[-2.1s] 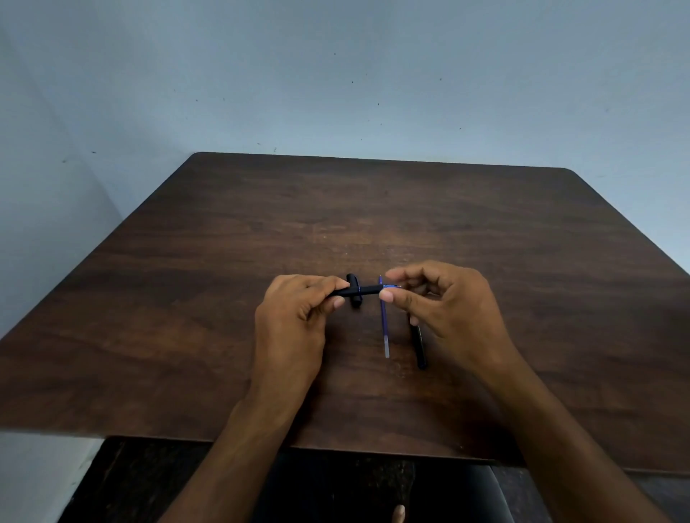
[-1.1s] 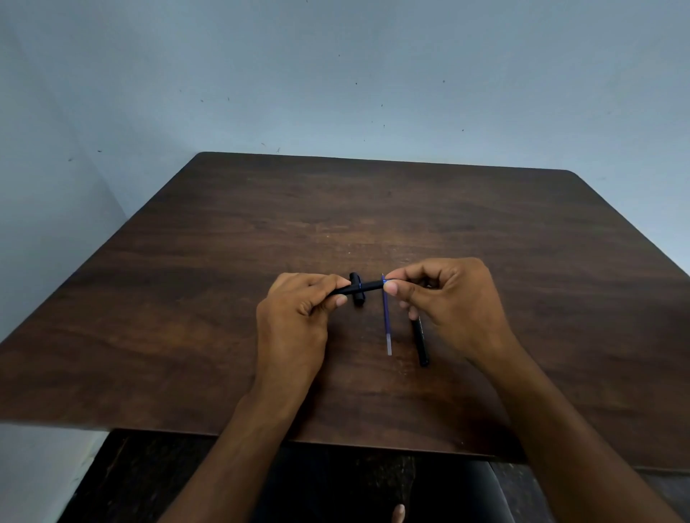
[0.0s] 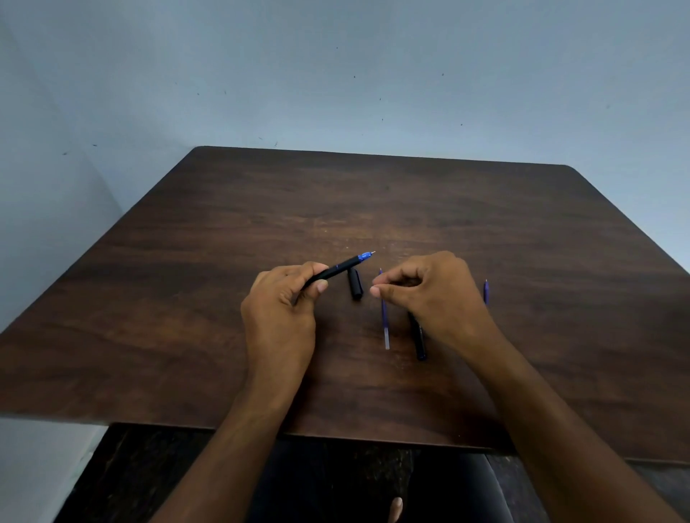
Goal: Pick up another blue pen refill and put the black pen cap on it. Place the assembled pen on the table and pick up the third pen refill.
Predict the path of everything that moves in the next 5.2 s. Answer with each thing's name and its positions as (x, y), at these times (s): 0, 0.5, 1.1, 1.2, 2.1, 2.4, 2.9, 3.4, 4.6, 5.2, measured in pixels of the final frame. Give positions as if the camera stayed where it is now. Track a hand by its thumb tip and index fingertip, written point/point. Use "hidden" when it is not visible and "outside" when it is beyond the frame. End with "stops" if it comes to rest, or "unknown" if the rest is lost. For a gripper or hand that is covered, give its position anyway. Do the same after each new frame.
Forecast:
black pen with blue tip: (333, 271) (325, 268) (333, 271) (336, 272) (343, 275) (343, 277) (339, 283) (338, 281) (289, 299) (289, 296)
black pen cap: (355, 284) (351, 277) (403, 242) (404, 244) (394, 254) (377, 265) (369, 271) (367, 262) (292, 276) (295, 276)
left hand: (320, 284)/(323, 261) (314, 281)/(317, 258) (321, 283)/(326, 260) (322, 285)/(329, 262) (330, 286)/(336, 265) (333, 287)/(339, 264) (331, 290)/(336, 270) (345, 285)/(338, 268) (298, 286)/(285, 302) (306, 288)/(283, 284)
right hand: (374, 288)/(374, 283) (343, 282)/(370, 285) (397, 252)/(399, 233) (399, 252)/(398, 241) (391, 256)/(398, 242) (395, 258)/(393, 252) (387, 258)/(389, 254) (379, 247)/(383, 247) (397, 291)/(433, 302) (409, 294)/(435, 303)

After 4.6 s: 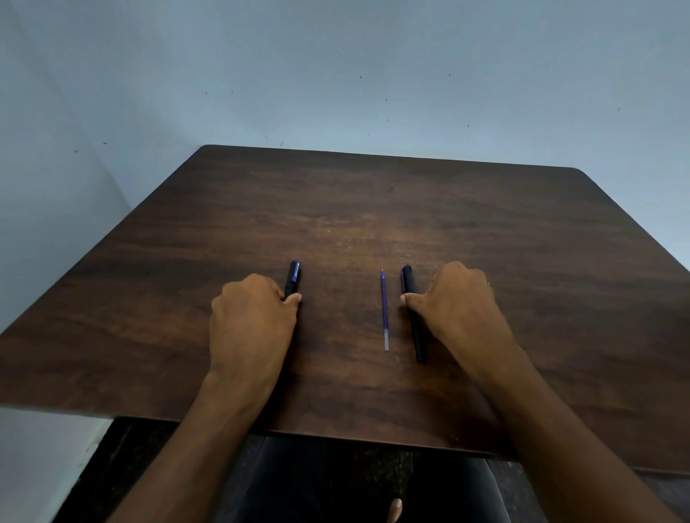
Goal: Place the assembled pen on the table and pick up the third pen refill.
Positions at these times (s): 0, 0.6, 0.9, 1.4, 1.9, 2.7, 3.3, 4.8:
black pen cap: (293, 275) (296, 275) (300, 276) (310, 270) stops
black pen barrel: (416, 329) (425, 330) (428, 330) (406, 354) hidden hidden (472, 329) (460, 353)
black pen cap: (408, 279) (413, 279) (414, 277) (376, 283) (374, 275) (368, 267) (400, 268) (439, 283)
black and blue pen tip section: hidden hidden hidden hidden hidden hidden (440, 286) (420, 285)
left hand: (299, 285)/(286, 301) (307, 287)/(284, 283) (311, 288)/(286, 277) (386, 274)/(385, 287) (386, 273)/(394, 275) (379, 264)/(388, 270) (415, 259)/(398, 244) (410, 278)/(410, 276)
right hand: (398, 293)/(434, 304) (411, 296)/(436, 306) (408, 296)/(436, 308) (378, 315)/(393, 323) (382, 291)/(381, 334) (378, 278)/(369, 316) (454, 304)/(443, 328) (423, 306)/(419, 302)

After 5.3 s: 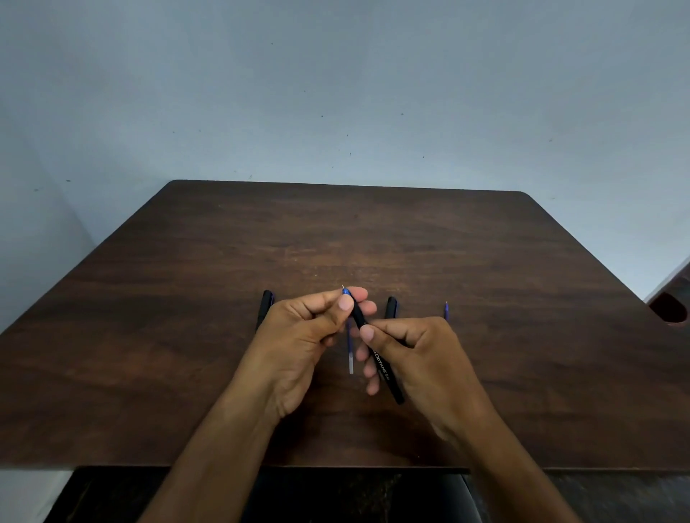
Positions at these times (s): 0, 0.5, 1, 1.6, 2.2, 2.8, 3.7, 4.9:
black pen barrel: (384, 367) (387, 339) (391, 336) (390, 335) (389, 340) (395, 338) (421, 341) (444, 371)
black and blue pen tip section: (354, 306) (350, 303) (351, 300) (351, 301) (349, 304) (354, 304) (332, 266) hidden
blue pen refill: hidden hidden hidden hidden hidden hidden (385, 320) (429, 315)
left hand: (351, 302)/(369, 297) (365, 296)/(357, 302) (358, 298)/(353, 291) (358, 298)/(355, 294) (363, 301)/(359, 308) (355, 307)/(360, 294) (342, 254)/(335, 265) (404, 341)/(373, 326)
right hand: (364, 324)/(356, 349) (356, 329)/(352, 329) (358, 327)/(356, 321) (357, 327)/(353, 320) (357, 330)/(353, 326) (364, 329)/(360, 317) (384, 328)/(379, 325) (422, 314)/(422, 316)

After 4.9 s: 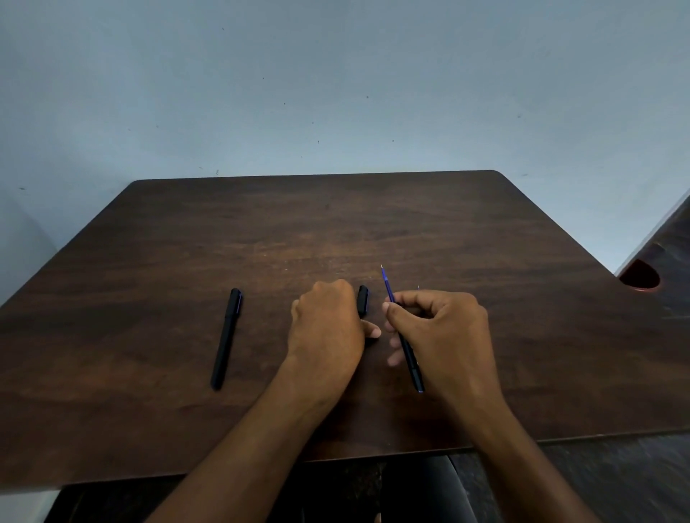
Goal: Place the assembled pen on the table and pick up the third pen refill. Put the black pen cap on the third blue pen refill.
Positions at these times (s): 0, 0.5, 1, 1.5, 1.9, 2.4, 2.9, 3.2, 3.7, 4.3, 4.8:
black pen barrel: (410, 357) (404, 353) (372, 330) (365, 322) (362, 332) (356, 325) (362, 326) (363, 326) (364, 326) (336, 325) (273, 329)
blue pen refill: (392, 302) (390, 299) (383, 280) (382, 273) (404, 265) (410, 292) (412, 323) (413, 327) (414, 330) (405, 298) (405, 298)
left hand: (377, 329)/(345, 316) (369, 295)/(354, 308) (383, 312)/(361, 286) (376, 317)/(362, 286) (373, 329)/(365, 307) (367, 319)/(359, 296) (373, 320)/(366, 299) (373, 322)/(366, 302) (375, 320)/(367, 299) (344, 318)/(338, 297) (281, 321)/(276, 307)
right hand: (386, 301)/(384, 303) (383, 300)/(381, 298) (377, 281)/(374, 275) (383, 272)/(377, 276) (418, 244)/(412, 255) (414, 263)/(414, 277) (401, 297)/(416, 307) (395, 302)/(415, 309) (395, 305)/(417, 312) (367, 304)/(385, 313) (308, 296)/(328, 295)

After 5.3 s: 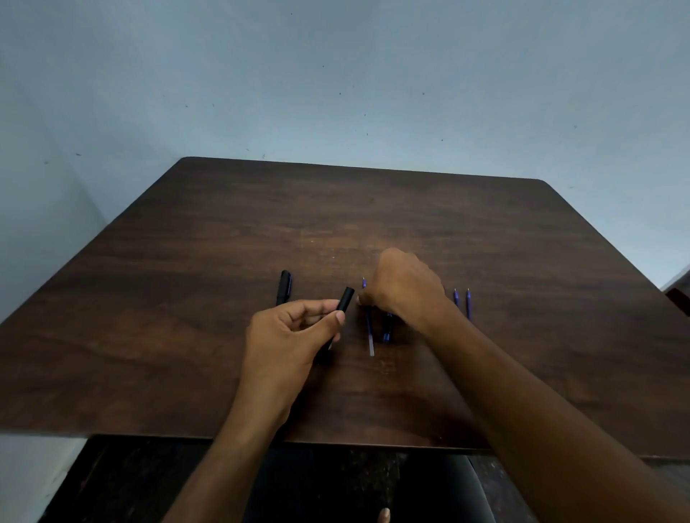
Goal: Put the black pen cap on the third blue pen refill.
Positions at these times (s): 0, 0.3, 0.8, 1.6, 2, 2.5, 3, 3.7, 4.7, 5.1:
black pen barrel: (334, 321) (335, 320) (345, 324) (346, 324) (347, 325) (351, 321) (351, 323) (337, 322) (338, 324) (340, 327)
black and blue pen tip section: (387, 328) (387, 328) (387, 328) (387, 328) (387, 328) (387, 328) (387, 328) (387, 328) (414, 294) (424, 276)
blue pen refill: (368, 317) (365, 315) (402, 251) (404, 251) (405, 254) (376, 290) (380, 295) (369, 292) (379, 299) (382, 302)
left hand: (339, 314)/(337, 301) (338, 313)/(343, 306) (347, 328)/(349, 309) (348, 329)/(350, 309) (352, 329)/(350, 310) (358, 321)/(354, 300) (356, 325)/(354, 302) (345, 324)/(349, 300) (349, 329)/(356, 305) (351, 333)/(358, 308)
right hand: (360, 292)/(379, 285) (350, 293)/(367, 293) (411, 239)/(408, 248) (412, 237)/(410, 250) (414, 243)/(411, 255) (379, 278)/(381, 293) (393, 269)/(393, 283) (386, 300)/(403, 304) (409, 294)/(410, 304) (422, 273)/(410, 280)

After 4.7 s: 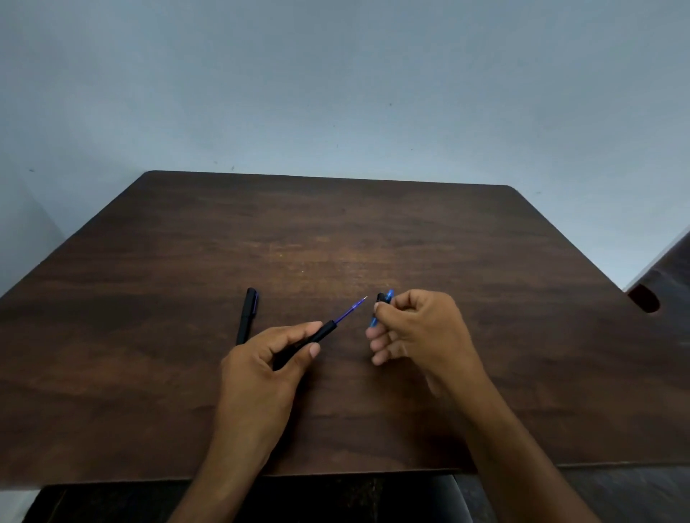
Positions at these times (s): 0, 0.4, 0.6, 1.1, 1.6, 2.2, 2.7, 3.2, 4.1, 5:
black and blue pen tip section: (382, 308) (390, 290) (388, 291) (364, 306) (354, 313) (358, 321) (355, 318) (354, 319) (356, 323) (356, 324)
right hand: (378, 308)/(379, 318) (389, 287)/(377, 294) (387, 289)/(375, 295) (364, 305)/(357, 310) (352, 313)/(347, 315) (348, 313)/(351, 328) (356, 321)/(353, 303) (345, 321)/(354, 294) (369, 318)/(364, 309) (364, 311)/(367, 324)

